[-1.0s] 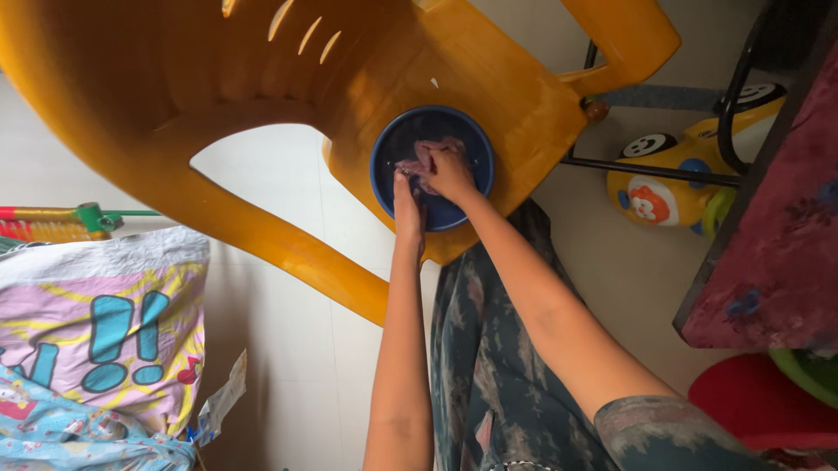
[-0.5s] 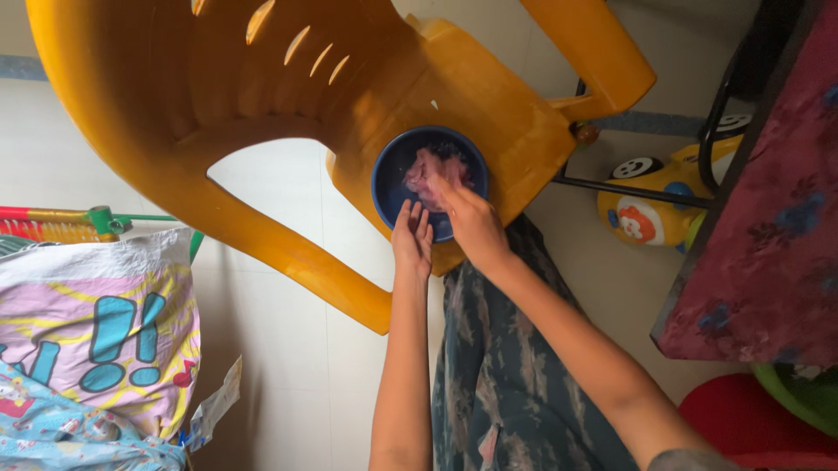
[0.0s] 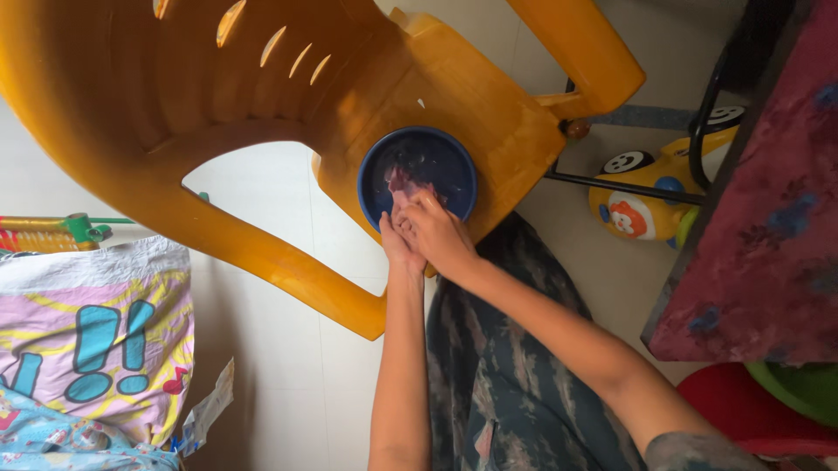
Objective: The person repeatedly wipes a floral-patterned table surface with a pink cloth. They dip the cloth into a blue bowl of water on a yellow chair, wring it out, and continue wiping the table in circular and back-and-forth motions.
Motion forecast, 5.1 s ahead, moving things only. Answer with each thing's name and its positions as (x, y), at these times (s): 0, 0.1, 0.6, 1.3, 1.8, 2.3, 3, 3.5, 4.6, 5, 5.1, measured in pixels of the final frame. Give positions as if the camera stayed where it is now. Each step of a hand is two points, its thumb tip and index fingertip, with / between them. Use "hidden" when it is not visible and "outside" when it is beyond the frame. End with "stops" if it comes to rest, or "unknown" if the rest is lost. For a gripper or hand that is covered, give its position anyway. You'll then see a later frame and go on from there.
pink cloth: (405, 194) (405, 184) (402, 179) (427, 224) (425, 211) (431, 213) (414, 194) (428, 178) (446, 241) (679, 345) (799, 399)
left hand: (385, 211)/(402, 189) (380, 211)/(398, 193) (378, 213)/(393, 198) (403, 214)/(414, 201) (412, 216)/(426, 211) (408, 205)/(428, 199) (401, 211)/(381, 206) (373, 221)/(384, 209) (427, 249)/(423, 248) (617, 356)/(600, 352) (723, 409)/(719, 391)
right hand: (409, 230)/(405, 215) (409, 217)/(407, 199) (415, 196)/(405, 187) (430, 228)/(420, 207) (429, 198)/(421, 184) (424, 192)/(421, 175) (400, 195)/(398, 193) (406, 161)/(417, 190) (476, 229)/(473, 225) (784, 327)/(777, 318) outside

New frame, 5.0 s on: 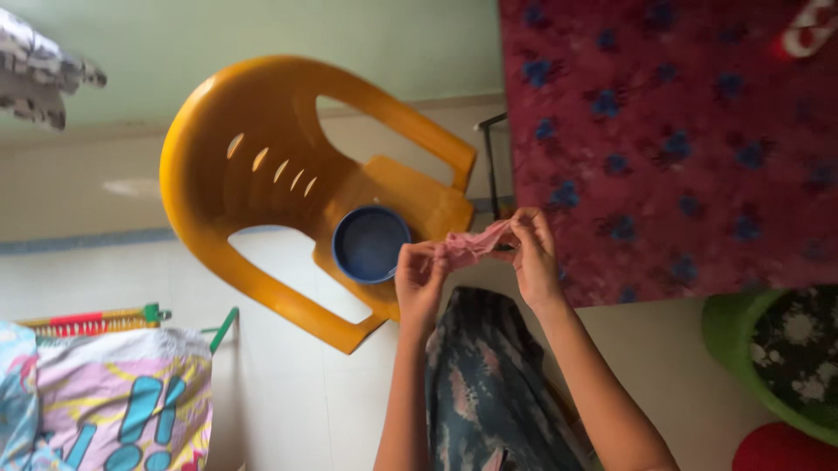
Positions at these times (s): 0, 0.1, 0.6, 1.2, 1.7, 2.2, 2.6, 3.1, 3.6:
pink cloth: (471, 243) (514, 243) (712, 244) outside outside outside outside outside (738, 223)
left hand: (442, 256)/(433, 255) (484, 259)/(471, 245) (678, 258)/(689, 238) outside outside outside outside/(834, 236) (777, 223)/(780, 208) (656, 171)/(663, 168)
right hand: (516, 221)/(514, 219) (559, 218)/(556, 214) (749, 232)/(740, 226) outside outside outside outside outside (823, 234)/(811, 222)

